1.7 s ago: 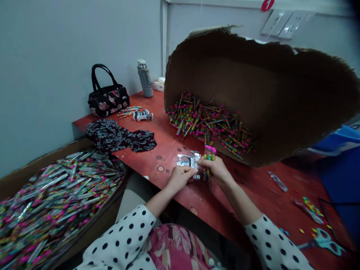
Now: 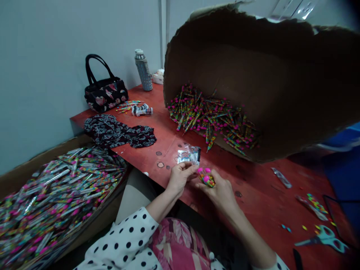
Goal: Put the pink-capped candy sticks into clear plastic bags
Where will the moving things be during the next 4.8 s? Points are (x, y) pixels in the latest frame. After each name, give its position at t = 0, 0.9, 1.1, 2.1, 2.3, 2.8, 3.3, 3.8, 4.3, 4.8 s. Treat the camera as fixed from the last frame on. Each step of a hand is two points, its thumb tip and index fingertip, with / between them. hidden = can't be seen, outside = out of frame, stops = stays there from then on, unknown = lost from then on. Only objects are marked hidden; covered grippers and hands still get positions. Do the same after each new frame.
bunch of pink-capped candy sticks: (206, 178) (207, 181) (209, 181) (215, 185) (212, 182) (214, 179) (223, 169) (212, 158) (203, 158) (201, 156)
stack of clear plastic bags: (188, 155) (188, 155) (188, 155) (188, 155) (188, 155) (188, 155) (193, 155) (192, 155) (182, 157) (176, 160)
left hand: (198, 166)/(195, 166) (190, 164)/(190, 166) (195, 167)/(193, 168) (199, 171)/(199, 174) (198, 172)/(199, 176) (132, 160)/(144, 154) (197, 159)/(197, 159) (197, 161)/(198, 158) (187, 166)/(192, 159) (190, 165)/(189, 171)
right hand: (198, 183)/(204, 178) (197, 185)/(201, 177) (200, 184)/(205, 178) (199, 184)/(202, 188) (197, 181)/(199, 184) (199, 175)/(202, 177) (209, 168)/(212, 170) (200, 159)/(203, 157) (193, 157)/(195, 158) (190, 159)/(194, 158)

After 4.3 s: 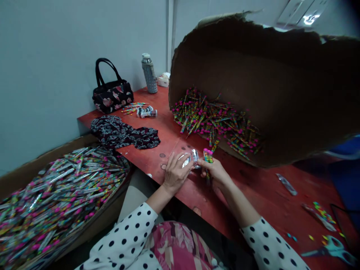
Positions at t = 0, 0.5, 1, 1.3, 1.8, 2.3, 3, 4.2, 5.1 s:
bunch of pink-capped candy sticks: (208, 161) (206, 159) (199, 180) (202, 182) (202, 180) (210, 177) (216, 183) (212, 156) (208, 181)
clear plastic bag: (195, 157) (193, 164) (184, 161) (185, 161) (188, 163) (194, 163) (139, 160) hidden hidden
clear plastic bag: hidden hidden hidden hidden hidden hidden hidden (199, 165) (193, 161)
left hand: (191, 168)/(196, 162) (194, 167)/(194, 173) (188, 157)/(186, 162) (188, 157)/(186, 161) (189, 157)/(187, 161) (198, 169)/(198, 174) (140, 161)/(147, 161) (200, 167)/(200, 170) (197, 158)/(196, 164)
right hand: (198, 160)/(200, 161) (195, 162)/(199, 160) (189, 185)/(193, 180) (196, 179)/(196, 177) (195, 183)/(195, 180) (197, 180)/(201, 176) (209, 177)/(206, 179) (200, 159)/(206, 159) (202, 184)/(201, 186)

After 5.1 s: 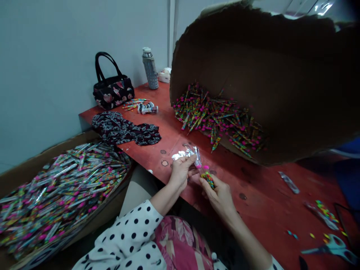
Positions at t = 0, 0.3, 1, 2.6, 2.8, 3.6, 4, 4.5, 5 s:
bunch of pink-capped candy sticks: (208, 178) (211, 176) (221, 174) hidden hidden hidden hidden hidden hidden
clear plastic bag: (193, 157) (197, 160) (150, 154) hidden hidden hidden hidden hidden hidden
pink-capped candy stick: hidden hidden hidden (211, 153) (210, 156) (204, 172) (205, 173) (208, 172) (208, 171)
left hand: (197, 155)/(196, 161) (204, 166)/(203, 169) (145, 159)/(161, 154) (201, 162)/(200, 165) (196, 157)/(194, 159) (201, 159)/(200, 162) (200, 158)/(200, 161) (202, 160)/(204, 165) (208, 168)/(209, 172)
right hand: (202, 180)/(201, 183) (202, 177)/(201, 178) (217, 171)/(214, 170) (203, 154)/(205, 155) unknown

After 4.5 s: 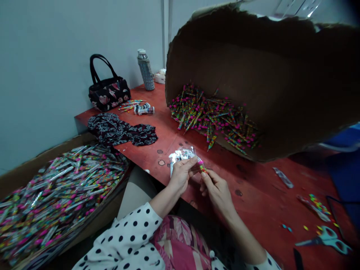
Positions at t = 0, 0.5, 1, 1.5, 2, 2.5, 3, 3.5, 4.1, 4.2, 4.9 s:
clear plastic bag: (192, 155) (196, 154) (194, 157) (165, 152) hidden hidden hidden hidden hidden hidden hidden
clear plastic bag: hidden hidden hidden hidden hidden hidden (201, 158) (188, 153) (187, 151) (189, 152) (190, 160)
pink-capped candy stick: (203, 170) (204, 169) (195, 159) (166, 153) hidden hidden hidden hidden hidden hidden hidden
pink-capped candy stick: hidden hidden hidden (212, 143) (215, 139) (208, 149) (211, 149) (205, 156) (200, 171) (200, 170) (193, 166)
left hand: (197, 158)/(199, 163) (203, 165)/(204, 170) (201, 166)/(198, 169) (167, 157)/(171, 158) (197, 160)/(195, 154) (198, 159)/(196, 160) (202, 163)/(203, 160) (193, 156)/(192, 159) (194, 154)/(192, 156) (195, 154)/(193, 157) (195, 163)/(194, 166)
right hand: (203, 174)/(199, 176) (202, 173)/(199, 176) (202, 176)/(202, 177) (199, 164)/(199, 165) (214, 144)/(215, 142) (206, 151)/(206, 154) (201, 151)/(205, 152) (205, 159)/(202, 160) (202, 176)/(198, 171) (203, 177)/(198, 170) (199, 175)/(201, 173)

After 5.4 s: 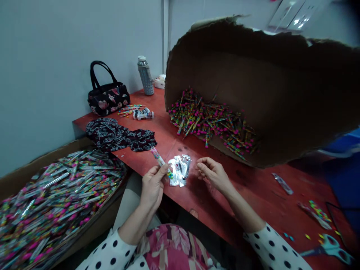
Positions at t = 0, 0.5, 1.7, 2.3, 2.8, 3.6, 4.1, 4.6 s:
pink-capped candy stick: hidden (204, 141) (199, 156) (194, 178) (194, 178) (186, 168) hidden hidden
left hand: (168, 165)/(167, 166) (167, 163)/(166, 159) (190, 167)/(189, 170) (189, 163)/(188, 166) (192, 165)/(191, 168) (193, 173)/(191, 177) (84, 169)/(109, 160) (136, 170)/(143, 171)
right hand: (197, 165)/(196, 166) (209, 142)/(203, 140) (196, 160)/(197, 160) (197, 185)/(193, 178) (197, 185)/(197, 177) (193, 182)/(194, 180) (210, 148)/(205, 145) (202, 126)/(196, 127)

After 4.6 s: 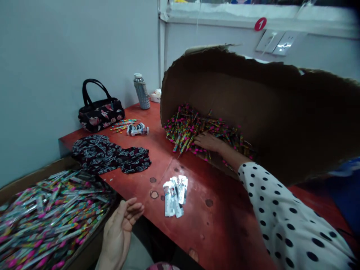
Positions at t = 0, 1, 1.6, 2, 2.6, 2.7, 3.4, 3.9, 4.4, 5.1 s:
bunch of pink-capped candy sticks: hidden (222, 127) (219, 169) (206, 191) (208, 213) (207, 214) (206, 213) (217, 197) (234, 169) (192, 154)
left hand: (125, 203)/(134, 201) (142, 202)/(144, 201) (171, 200)/(170, 189) (199, 186)/(203, 183) (199, 211)/(204, 207) (200, 215)/(201, 212) (192, 212)/(191, 208) (211, 221)/(207, 228) (206, 242)/(204, 255) (171, 225)/(175, 232)
right hand: (200, 144)/(194, 144) (213, 129)/(212, 129) (208, 172)/(208, 168) (195, 202)/(197, 195) (193, 216)/(196, 213) (194, 220)/(195, 216) (200, 201)/(197, 211) (209, 198)/(210, 190) (236, 178)/(236, 173) (188, 160)/(194, 159)

